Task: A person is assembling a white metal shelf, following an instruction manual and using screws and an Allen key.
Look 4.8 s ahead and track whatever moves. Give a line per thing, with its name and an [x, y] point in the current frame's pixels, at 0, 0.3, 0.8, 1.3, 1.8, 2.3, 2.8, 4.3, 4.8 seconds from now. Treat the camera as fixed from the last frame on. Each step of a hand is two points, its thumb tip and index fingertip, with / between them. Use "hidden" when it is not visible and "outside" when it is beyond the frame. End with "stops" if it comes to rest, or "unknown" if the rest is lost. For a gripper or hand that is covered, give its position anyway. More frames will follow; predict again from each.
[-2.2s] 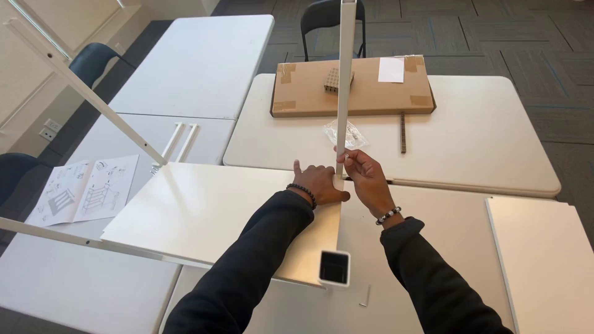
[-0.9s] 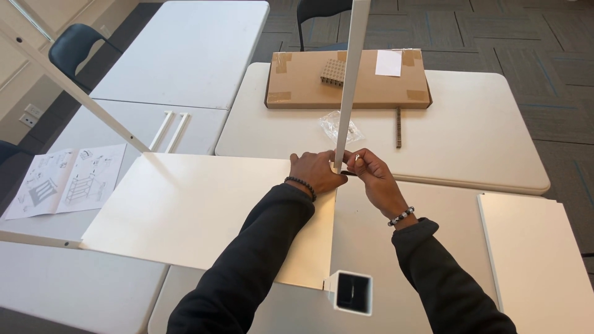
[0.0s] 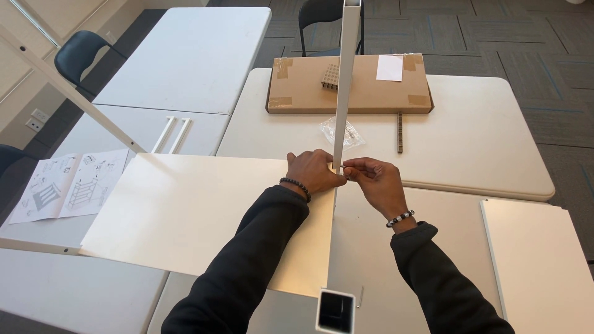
right hand: [344, 170]/[345, 165] [340, 169]/[345, 163] [337, 166]/[342, 164] [337, 168]/[342, 166] [342, 164]/[343, 175] [344, 153]/[346, 183] [351, 158]/[345, 175] [338, 165]/[339, 168] [339, 160]/[339, 177]

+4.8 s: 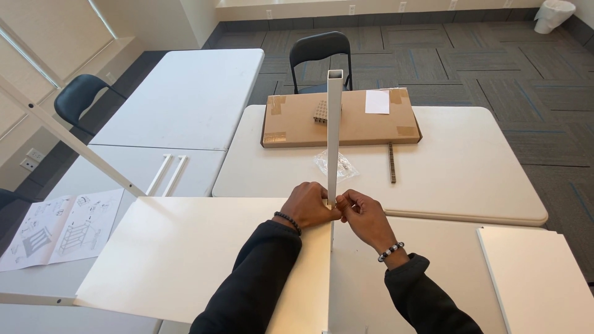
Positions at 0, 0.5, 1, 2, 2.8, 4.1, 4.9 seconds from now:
left hand: [343, 211]/[331, 209] [327, 221]/[326, 210] [327, 219]/[325, 210] [327, 210]/[327, 207] [328, 206]/[329, 204] [326, 205]/[332, 201] [325, 194]/[332, 200]
right hand: [337, 195]/[338, 212] [337, 206]/[337, 202] [335, 197]/[335, 212] [332, 192]/[333, 207] [334, 202]/[335, 199] [336, 194]/[335, 206] [334, 190]/[339, 207]

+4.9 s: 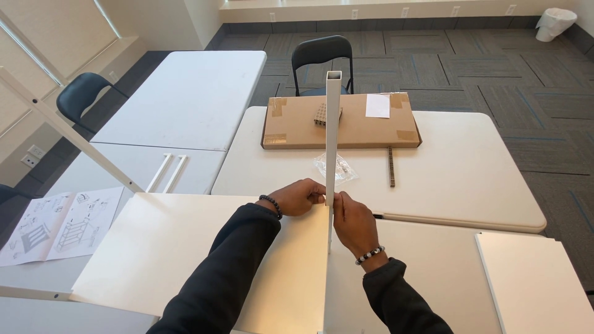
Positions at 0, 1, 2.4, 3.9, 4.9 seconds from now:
left hand: [326, 197]/[333, 203] [327, 195]/[336, 186] [326, 195]/[334, 189] [329, 196]/[325, 203] outside
right hand: [336, 193]/[340, 210] [341, 200]/[337, 210] [340, 195]/[341, 221] [343, 198]/[344, 222] [390, 324]/outside

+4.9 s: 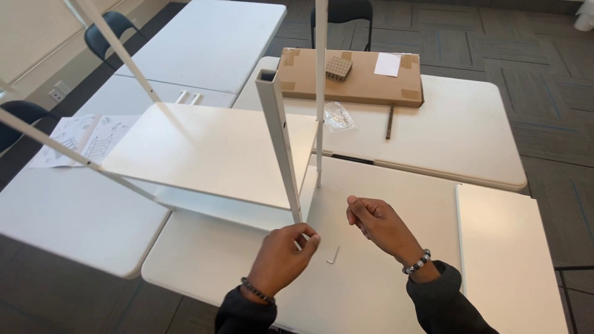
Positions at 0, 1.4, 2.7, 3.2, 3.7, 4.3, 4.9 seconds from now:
small metal screw: hidden hidden [158, 129] [137, 134] [59, 137] [56, 168] [67, 189]
left hand: [315, 238]/[315, 243] [7, 285]/[21, 291] [105, 231]/[107, 234] unknown
right hand: [349, 195]/[356, 225] [21, 265]/[37, 294] [159, 133]/[161, 128] [137, 131]/[142, 133] [72, 147]/[79, 148] [111, 200]/[118, 201] [107, 173]/[111, 178]

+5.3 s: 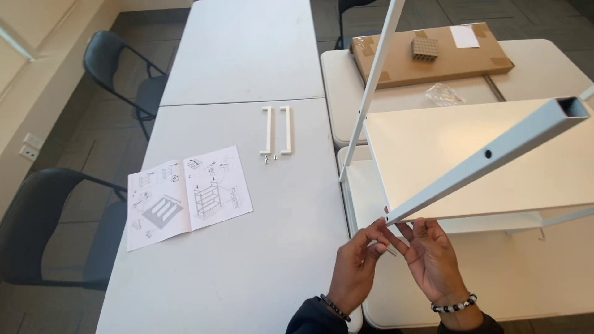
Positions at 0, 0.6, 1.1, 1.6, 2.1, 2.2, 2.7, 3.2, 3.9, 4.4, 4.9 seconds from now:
small metal screw: [390, 250] [382, 221] [386, 219] [383, 220] [381, 220] [381, 219] stops
left hand: [384, 241]/[387, 245] [379, 219]/[377, 217] [386, 217]/[384, 216] [387, 215]/[381, 216] [384, 221]/[379, 219] [385, 220]/[380, 219] [382, 220]/[386, 214] [385, 219]/[382, 215] [379, 209]/[378, 215] [385, 220]/[384, 212] [378, 212]/[379, 205]
right hand: [409, 228]/[416, 227] [417, 218]/[413, 222] [417, 216]/[412, 222] [413, 217]/[408, 221] stops

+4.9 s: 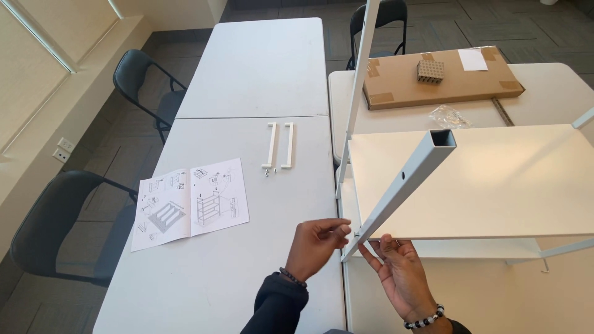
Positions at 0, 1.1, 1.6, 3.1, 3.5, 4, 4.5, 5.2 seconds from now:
left hand: [351, 230]/[354, 224] [356, 242]/[357, 237] [353, 230]/[353, 239] [354, 238]/[358, 236] [356, 230]/[356, 240] [354, 236]/[356, 231] [358, 235]/[357, 242] [358, 233]/[357, 239]

